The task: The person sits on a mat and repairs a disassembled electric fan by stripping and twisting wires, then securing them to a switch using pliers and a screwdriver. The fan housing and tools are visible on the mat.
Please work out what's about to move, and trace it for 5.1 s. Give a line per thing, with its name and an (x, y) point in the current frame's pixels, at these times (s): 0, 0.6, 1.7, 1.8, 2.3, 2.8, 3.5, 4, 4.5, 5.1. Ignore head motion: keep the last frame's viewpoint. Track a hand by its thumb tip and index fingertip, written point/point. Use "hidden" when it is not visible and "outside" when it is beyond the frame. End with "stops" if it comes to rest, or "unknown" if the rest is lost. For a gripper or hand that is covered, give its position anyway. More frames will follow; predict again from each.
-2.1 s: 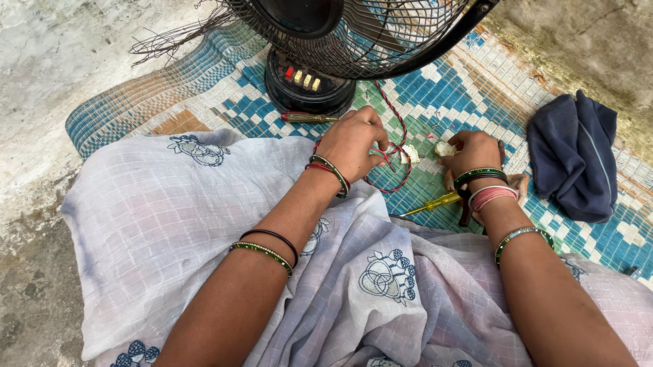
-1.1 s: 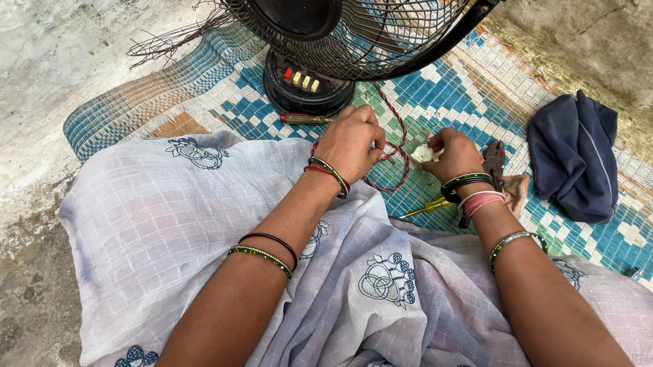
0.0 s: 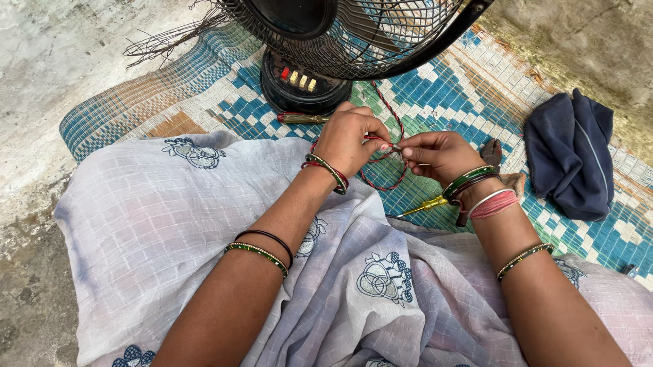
yellow screwdriver: (430, 204) (430, 204) (430, 204) (430, 204) (430, 204) (430, 204) (430, 204) (426, 201) (442, 157) (430, 134)
right hand: (406, 153)/(400, 147) (403, 142)/(402, 135) (405, 136)/(412, 129) (403, 138)/(404, 131) (391, 142)/(397, 134) (390, 143)/(396, 135) (387, 143)/(398, 137) (450, 206)/(442, 194) (460, 162)/(455, 152) (451, 132)/(449, 123)

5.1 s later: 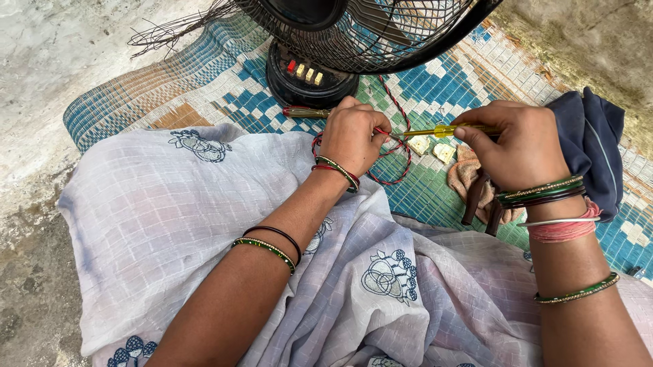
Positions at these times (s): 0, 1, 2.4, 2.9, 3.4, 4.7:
right hand: (459, 130)/(457, 120) (457, 130)/(458, 122) (443, 123)/(468, 127) (444, 119)/(473, 124) stops

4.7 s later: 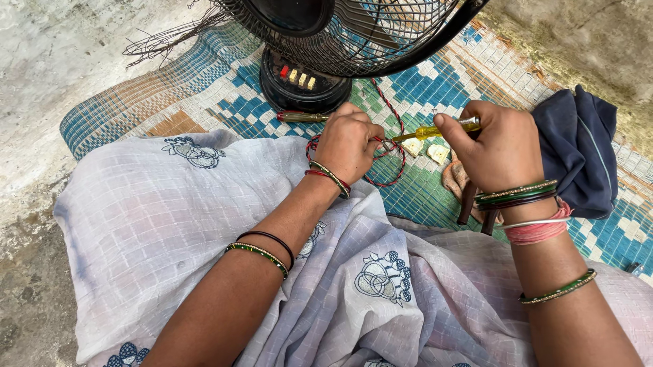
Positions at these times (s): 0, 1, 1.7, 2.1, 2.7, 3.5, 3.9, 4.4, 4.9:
red and black twisted wire: (391, 149) (390, 149) (393, 150) (396, 151) (384, 149) (377, 151) (378, 156) (372, 157) (370, 168)
yellow screwdriver: hidden hidden (443, 177) (440, 208) stops
white plug casing half: (438, 154) (438, 154) (438, 154) (438, 157) (423, 146) hidden hidden hidden hidden
left hand: (378, 146)/(382, 138) (376, 143)/(380, 137) (365, 133)/(366, 124) (372, 144)/(373, 137) (347, 147)/(357, 127) (367, 156)/(382, 126) (373, 142)/(378, 138) (371, 136)/(375, 139) (373, 141)/(385, 141)
right hand: (438, 118)/(464, 131) (430, 129)/(450, 130) (435, 170)/(447, 177) (452, 167)/(447, 158) (416, 161)/(427, 142) (389, 153)/(391, 149) (402, 140)/(408, 130) (381, 153)/(393, 140) (387, 159)/(381, 152)

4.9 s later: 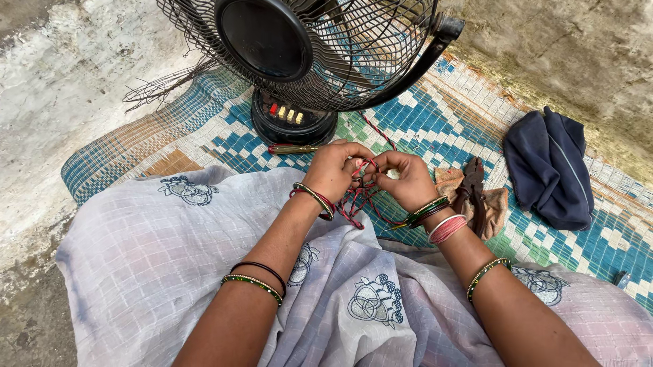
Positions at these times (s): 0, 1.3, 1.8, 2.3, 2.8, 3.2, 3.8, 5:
red and black twisted wire: (360, 187) (359, 173) (366, 166) (377, 163) (379, 155) (381, 151) (379, 177) (410, 140)
white plug casing half: hidden hidden hidden (419, 166) (437, 157) hidden hidden (486, 148)
left hand: (361, 161)/(372, 160) (353, 151)/(347, 155) (328, 133)/(334, 148) (377, 195)/(375, 134) (365, 173)/(374, 138) (334, 150)/(333, 121) (353, 150)/(361, 130) (336, 136)/(344, 133)
right hand: (376, 177)/(369, 170) (356, 189)/(355, 188) (393, 156)/(391, 156) (413, 140)/(406, 141) (429, 137)/(421, 134) (412, 181)/(409, 179) (395, 166)/(393, 148) (482, 122)/(484, 125)

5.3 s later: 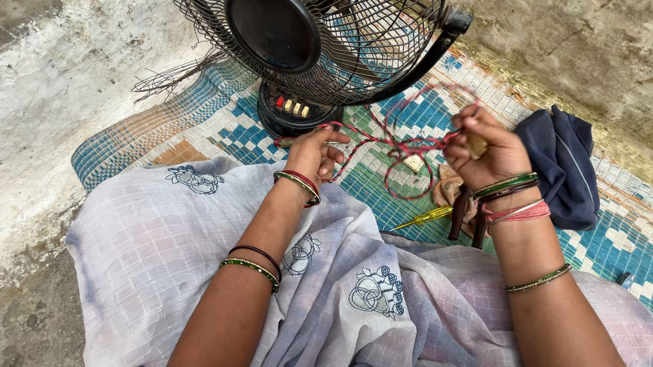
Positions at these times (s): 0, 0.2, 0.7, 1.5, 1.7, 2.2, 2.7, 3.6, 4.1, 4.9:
red and black twisted wire: (403, 145) (413, 136) (411, 145) (407, 149) (403, 156) (399, 161) (406, 158) (302, 155) (358, 176) (403, 131)
white plug casing half: (475, 144) (507, 139) (472, 149) hidden hidden hidden hidden hidden (407, 174) hidden
left hand: (327, 129)/(345, 141) (308, 135)/(325, 137) (386, 168)/(388, 130) (333, 115)/(332, 114) (375, 152)/(346, 156) (386, 172)/(381, 165) (374, 144)/(360, 153) (117, 37)/(164, 97) (389, 104)/(364, 111) (304, 158)/(294, 149)
right hand: (473, 123)/(472, 113) (513, 108)/(516, 97) (473, 118)/(468, 112) (460, 140)/(466, 142) (446, 141)/(444, 136) (421, 138)/(417, 134) (443, 143)/(439, 145) (412, 191)/(404, 188) (382, 176)/(382, 162) (630, 115)/(626, 120)

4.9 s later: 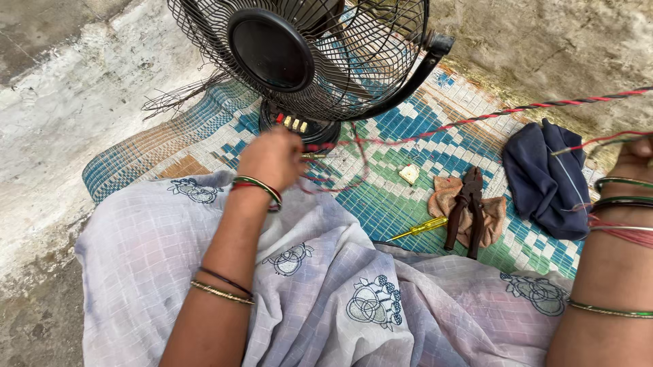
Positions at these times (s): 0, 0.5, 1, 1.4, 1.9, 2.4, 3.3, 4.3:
red and black twisted wire: (398, 141) (397, 164) (393, 158) (342, 185) (315, 175) (305, 179) stops
white plug casing half: hidden hidden hidden (412, 175) (413, 172) (395, 171) (387, 165) (390, 169)
left hand: (303, 167)/(294, 158) (199, 128)/(175, 102) (408, 203)/(406, 181) (408, 190)/(410, 194) (367, 148)/(367, 140) (377, 155)/(376, 149) (375, 156)/(373, 152) (381, 165)/(381, 154)
right hand: (614, 124)/(610, 129) (607, 134)/(602, 141) (449, 149)/(434, 160) (423, 159)/(413, 142) (406, 191)/(405, 153) (391, 194)/(391, 157) (394, 184)/(390, 150) (403, 163)/(398, 156)

